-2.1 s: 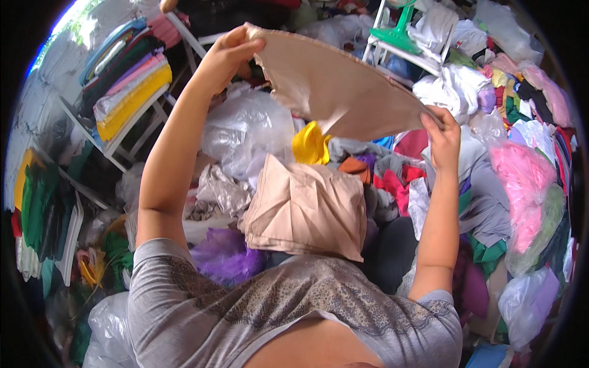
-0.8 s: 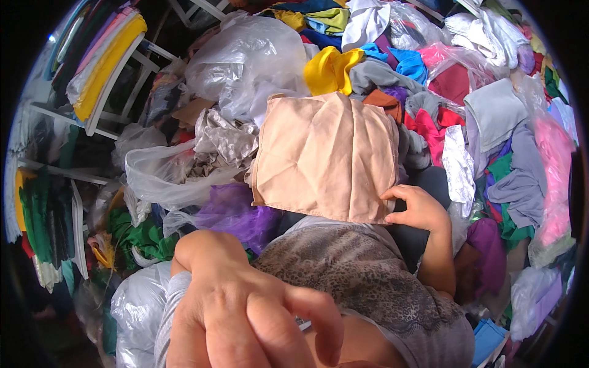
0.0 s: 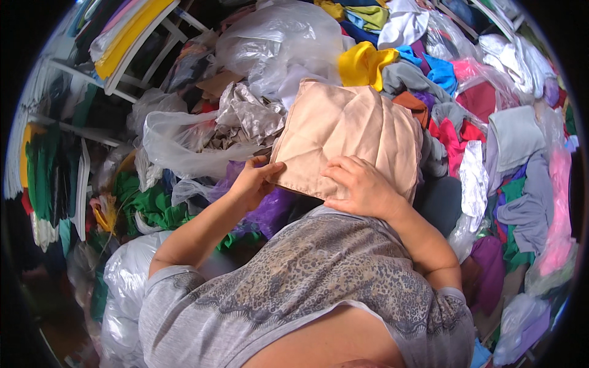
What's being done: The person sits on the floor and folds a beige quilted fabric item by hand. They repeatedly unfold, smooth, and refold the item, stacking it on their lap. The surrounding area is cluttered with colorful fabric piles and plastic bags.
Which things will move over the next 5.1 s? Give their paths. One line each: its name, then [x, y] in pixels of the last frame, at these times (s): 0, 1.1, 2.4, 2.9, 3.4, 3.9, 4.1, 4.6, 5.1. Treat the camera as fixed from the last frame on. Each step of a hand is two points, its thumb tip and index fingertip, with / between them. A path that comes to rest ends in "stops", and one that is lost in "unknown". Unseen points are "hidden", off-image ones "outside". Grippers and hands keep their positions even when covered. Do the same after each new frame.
peach-beige cloth napkin: [350, 143] [355, 129] [341, 135] stops
stack of beige napkins: [345, 152] [333, 148] [341, 144] stops
translucent plastic bag: [189, 145] [189, 145] [182, 151] [177, 153] [178, 159] [171, 133] [191, 125] [177, 144] [198, 135]
left hand: [281, 163]/[268, 157] [287, 168]/[286, 171] [237, 151]/[224, 138] [218, 151]/[213, 152] [199, 152]/[193, 145] [195, 135]/[194, 122] [236, 139]/[226, 119] [186, 125]/[184, 118] [211, 139]/[207, 127]
right hand: [330, 205]/[326, 174] [343, 169]/[351, 142] [328, 198]/[319, 172] [335, 201]/[328, 177] [335, 200]/[328, 178] [335, 194]/[329, 173] [335, 193]/[329, 173] [338, 194]/[331, 173] [340, 198]/[334, 176]

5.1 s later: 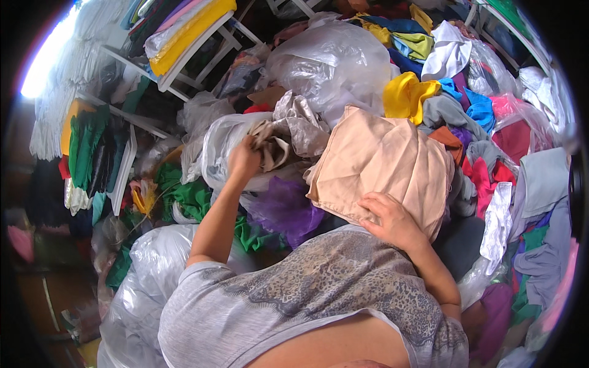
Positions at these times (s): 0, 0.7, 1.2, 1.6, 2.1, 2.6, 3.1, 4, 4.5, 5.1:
bunch of crumpled beige napkins: [271, 144] [280, 90] [471, 183] [490, 194] [483, 195] [490, 218] [504, 233] stops
beige cloth napkin: hidden hidden hidden hidden [463, 165] [491, 163] [480, 155] [450, 119] [446, 86] [396, 172]
left hand: [256, 150]/[254, 138] [221, 135]/[208, 105] [432, 239]/[456, 249] [450, 249]/[482, 247] [447, 164]/[469, 152] [511, 135]/[500, 122] [518, 105]/[501, 103] [401, 70]/[398, 60] [371, 11]/[374, 9] [301, 192]/[311, 185]
right hand: [365, 224]/[363, 202] [388, 170]/[372, 148] [497, 203]/[486, 175] [510, 207]/[506, 191] [495, 205]/[505, 202] [496, 198]/[520, 193] [461, 180]/[492, 162] [530, 128]/[528, 120] [534, 112]/[530, 108] [441, 240]/[438, 234]

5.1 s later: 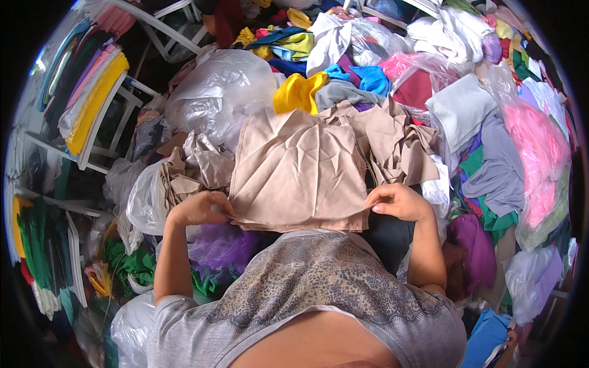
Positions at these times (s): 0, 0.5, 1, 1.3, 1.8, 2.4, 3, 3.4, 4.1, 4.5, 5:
beige cloth napkin: hidden [386, 131] [388, 103] [329, 134] [301, 85] [300, 175] [300, 175] [300, 175] [300, 175] [300, 175] hidden
beige cloth napkin: hidden hidden hidden hidden hidden [387, 173] [389, 174] [410, 162] [428, 145] [353, 62] [295, 177]
left hand: [226, 223]/[232, 213] [313, 196]/[314, 167] [363, 101]/[360, 35] [325, 109]/[330, 98] [208, 75]/[210, 64] [268, 191]/[267, 167] [318, 210]/[322, 174] [339, 182]/[339, 148] [353, 103]/[355, 106] [212, 20]/[226, 0] [238, 229]/[248, 204]
right hand: [375, 210]/[370, 206] [396, 122]/[401, 119] [407, 82]/[396, 69] [418, 78]/[403, 66] [422, 73]/[412, 60] [392, 175]/[388, 164] [382, 191]/[385, 178] [431, 148]/[431, 148] [494, 82]/[492, 87] [472, 57]/[469, 49] [351, 228]/[352, 219]

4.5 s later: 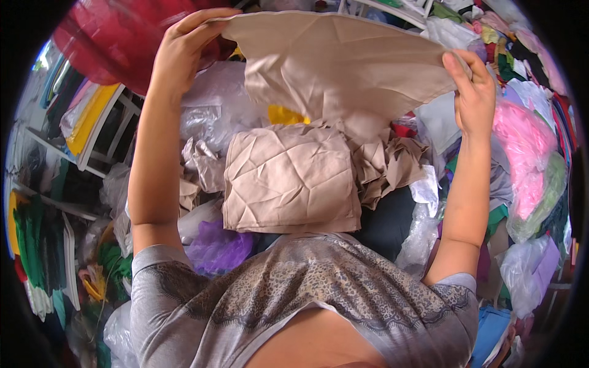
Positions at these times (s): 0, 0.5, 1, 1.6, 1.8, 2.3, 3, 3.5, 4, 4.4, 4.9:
stack of beige napkins: [292, 184] [292, 184] [292, 184] [292, 184] [290, 179] [288, 175] [281, 161] [284, 218] [286, 178] [291, 182] [304, 182]
beige cloth napkin: [341, 69] [289, 180] [287, 180] [287, 177] [287, 174] [287, 169] [281, 148] [286, 204] hidden hidden hidden
left hand: [221, 31]/[233, 14] [234, 231]/[244, 207] [248, 212]/[256, 200] [257, 223]/[269, 203] [251, 206]/[258, 194] [273, 216]/[272, 176] [214, 161]/[221, 145] [205, 248]/[220, 235] [220, 175]/[230, 175] [231, 182]/[231, 176] [239, 189]/[220, 164]
right hand: [446, 58]/[444, 52] [344, 227]/[345, 218] [340, 227]/[327, 205] [309, 233]/[305, 206] [301, 231]/[302, 204] [317, 207]/[314, 197] [355, 159]/[346, 147] [376, 237]/[362, 229] [346, 162]/[342, 148] [351, 193]/[357, 159] [350, 185]/[358, 161]

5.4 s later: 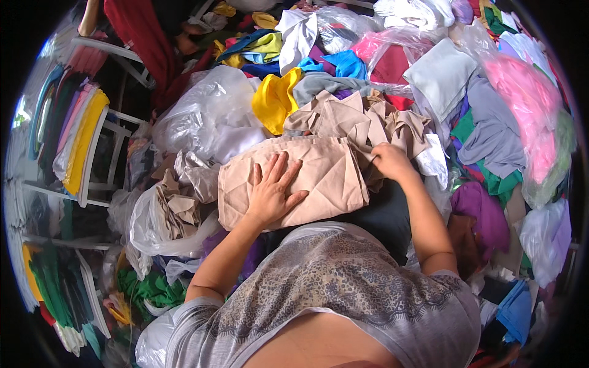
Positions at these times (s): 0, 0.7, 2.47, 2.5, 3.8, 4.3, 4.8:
beige cloth napkin: [373, 147] [385, 110] [310, 62] [310, 61] [276, 102] [285, 177] [277, 155]
right hand: [376, 160]/[375, 156] [387, 55]/[404, 53] [378, 53]/[376, 37] [379, 53]/[378, 39] [390, 125]/[385, 117] [362, 203]/[356, 197] [376, 150]/[373, 145]

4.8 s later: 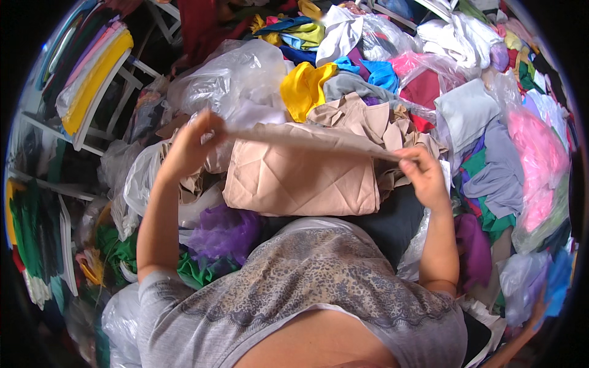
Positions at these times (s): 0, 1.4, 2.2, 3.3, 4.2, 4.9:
beige cloth napkin: [308, 141] [439, 56] [425, 41] [486, 151] [409, 76] [308, 168]
left hand: [225, 136]/[222, 129] outside outside [425, 39]/[425, 53] outside/[259, 4] [251, 143]/[241, 118]
right hand: [401, 162]/[399, 157] [540, 87]/[532, 74] [537, 82]/[530, 75] [558, 200]/[557, 199] [486, 95]/[483, 94] [384, 154]/[381, 153]

